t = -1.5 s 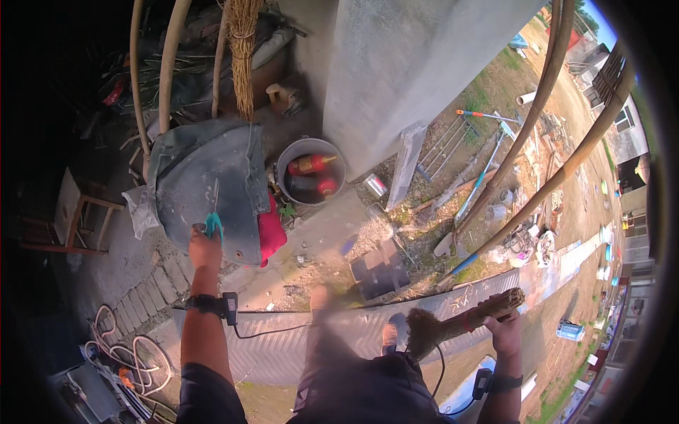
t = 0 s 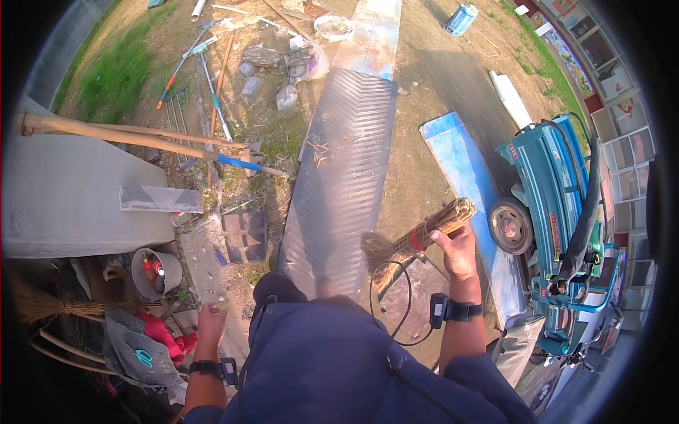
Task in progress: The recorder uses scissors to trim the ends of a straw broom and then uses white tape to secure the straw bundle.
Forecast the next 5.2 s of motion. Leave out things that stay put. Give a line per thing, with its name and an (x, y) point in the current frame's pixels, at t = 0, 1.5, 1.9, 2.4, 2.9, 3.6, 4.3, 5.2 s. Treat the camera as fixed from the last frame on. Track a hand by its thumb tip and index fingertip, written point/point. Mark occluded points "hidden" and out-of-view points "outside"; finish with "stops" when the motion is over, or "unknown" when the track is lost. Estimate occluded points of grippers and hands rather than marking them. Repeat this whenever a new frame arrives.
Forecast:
straw broom: (416, 241) (457, 59) (457, 47) outside outside outside outside outside
left hand: (224, 307)/(216, 302) (343, 39)/(337, 43) outside outside outside outside outside outside
right hand: (431, 232)/(441, 209) (450, 48)/(458, 55) (449, 41)/(456, 50) outside outside outside outside outside

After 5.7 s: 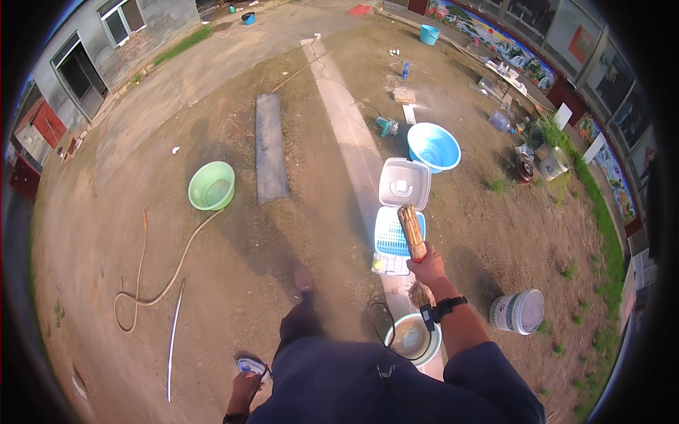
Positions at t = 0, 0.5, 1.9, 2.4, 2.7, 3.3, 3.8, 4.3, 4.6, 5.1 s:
straw broom: (418, 254) (417, 227) (397, 65) (387, 32) (389, 34) (367, 9) (358, 7) outside outside outside
left hand: (256, 371)/(258, 374) (240, 191)/(238, 193) (311, 50)/(309, 54) (320, 30)/(319, 32) (321, 19)/(319, 22) (320, 15)/(320, 17) (309, 3)/(307, 5) (308, 0)/(306, 2) outside/(306, 1) outside
right hand: (409, 259)/(419, 245) (404, 218)/(419, 219) (396, 62)/(400, 66) (382, 30)/(388, 34) (384, 32)/(389, 36) (363, 8)/(367, 9) (354, 6)/(358, 8) outside outside outside/(353, 1)

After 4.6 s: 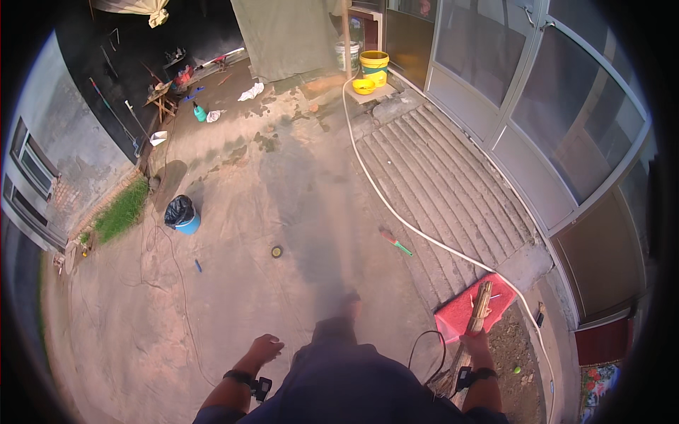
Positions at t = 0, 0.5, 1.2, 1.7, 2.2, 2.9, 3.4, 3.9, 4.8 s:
straw broom: (469, 341) (489, 325) (515, 198) (523, 167) (530, 144) (496, 87) (522, 68) (541, 73) (565, 81)
metal-framed glass door: (477, 64) (477, 64) (477, 64) (480, 46) (440, 28) (421, 26) (411, 11) outside outside
left hand: (281, 343)/(277, 342) (355, 203)/(349, 202) (487, 104)/(483, 96) (515, 86)/(506, 80) (487, 86)/(481, 81) (375, 91)/(370, 103) (423, 69)/(418, 73) (441, 53)/(435, 59) (476, 63)/(474, 66)
right hand: (459, 334)/(467, 325) (480, 311)/(483, 313) (512, 191)/(518, 195) (520, 161)/(526, 166) (524, 136)/(527, 142) (491, 80)/(495, 84) (525, 64)/(529, 67) (548, 69)/(551, 73) (569, 77)/(572, 81)

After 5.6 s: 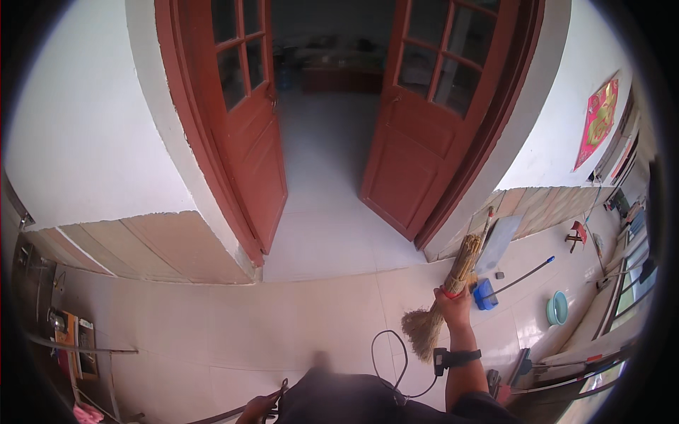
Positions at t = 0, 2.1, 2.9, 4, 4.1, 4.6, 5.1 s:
straw broom: (445, 301) (358, 70) (394, 63) (409, 67) stops
roll of white tape: hidden hidden (387, 71) (387, 71) (387, 71) (387, 73) (407, 63)
left hand: (273, 402)/(276, 405) (283, 133)/(280, 137) (329, 81)/(327, 83) (383, 70)/(382, 70) (385, 71)/(384, 71) (386, 77)/(385, 76) (403, 65)/(404, 67)
right hand: (432, 284)/(444, 278) (357, 66)/(362, 68) (395, 60)/(400, 63) (409, 66)/(412, 70) (408, 68)/(411, 71) (403, 69)/(404, 73) (407, 65)/(409, 69)

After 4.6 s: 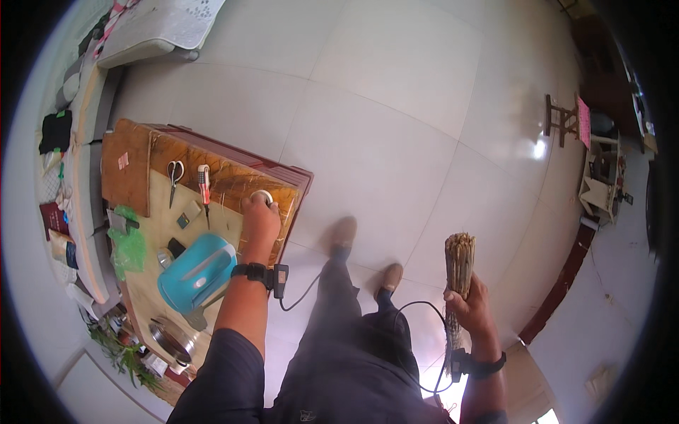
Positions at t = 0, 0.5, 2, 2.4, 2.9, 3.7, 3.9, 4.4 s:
straw broom: (456, 310) (489, 348) (492, 423) outside outside outside outside (511, 417)
roll of white tape: (262, 198) (461, 285) (513, 410) (503, 423) outside outside outside (519, 414)
left hand: (275, 202)/(263, 195) (433, 292)/(436, 276) (507, 399)/(509, 398) (503, 413)/(502, 412) (495, 420)/(495, 422) (497, 420)/(498, 421) (499, 419)/(501, 418) (515, 410)/(517, 407)
right hand: (442, 292)/(452, 284) (491, 335)/(496, 314) (496, 422)/(503, 414) outside/(486, 423) outside/(482, 420) outside/(491, 421) outside/(497, 420) (518, 415)/(517, 411)

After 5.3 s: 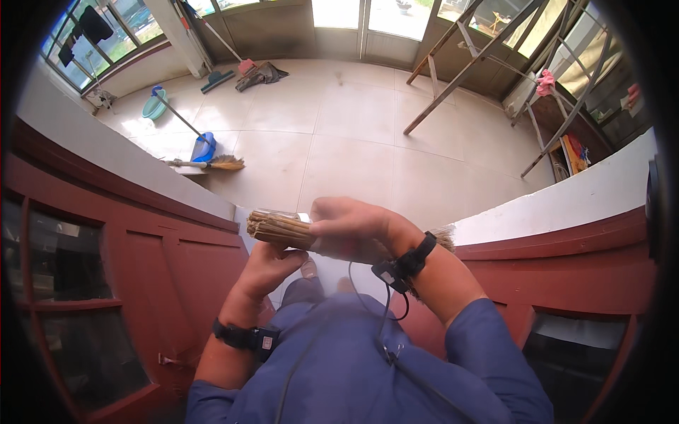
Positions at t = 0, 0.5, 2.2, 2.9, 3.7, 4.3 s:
straw broom: (345, 242) (345, 173) (368, 97) (383, 102) (380, 100) (366, 90)
roll of white tape: hidden hidden (313, 134) (319, 77) (330, 108) (338, 88)
left hand: (307, 250)/(305, 225) (310, 166)/(309, 154) (296, 102)/(317, 105) (293, 71)/(311, 64) (314, 130)/(324, 119) (329, 115)/(338, 101)
right hand: (312, 227)/(314, 229) (308, 148)/(317, 161) (353, 110)/(341, 92) (354, 115)/(352, 107) (356, 107)/(352, 99) (351, 97)/(347, 83)

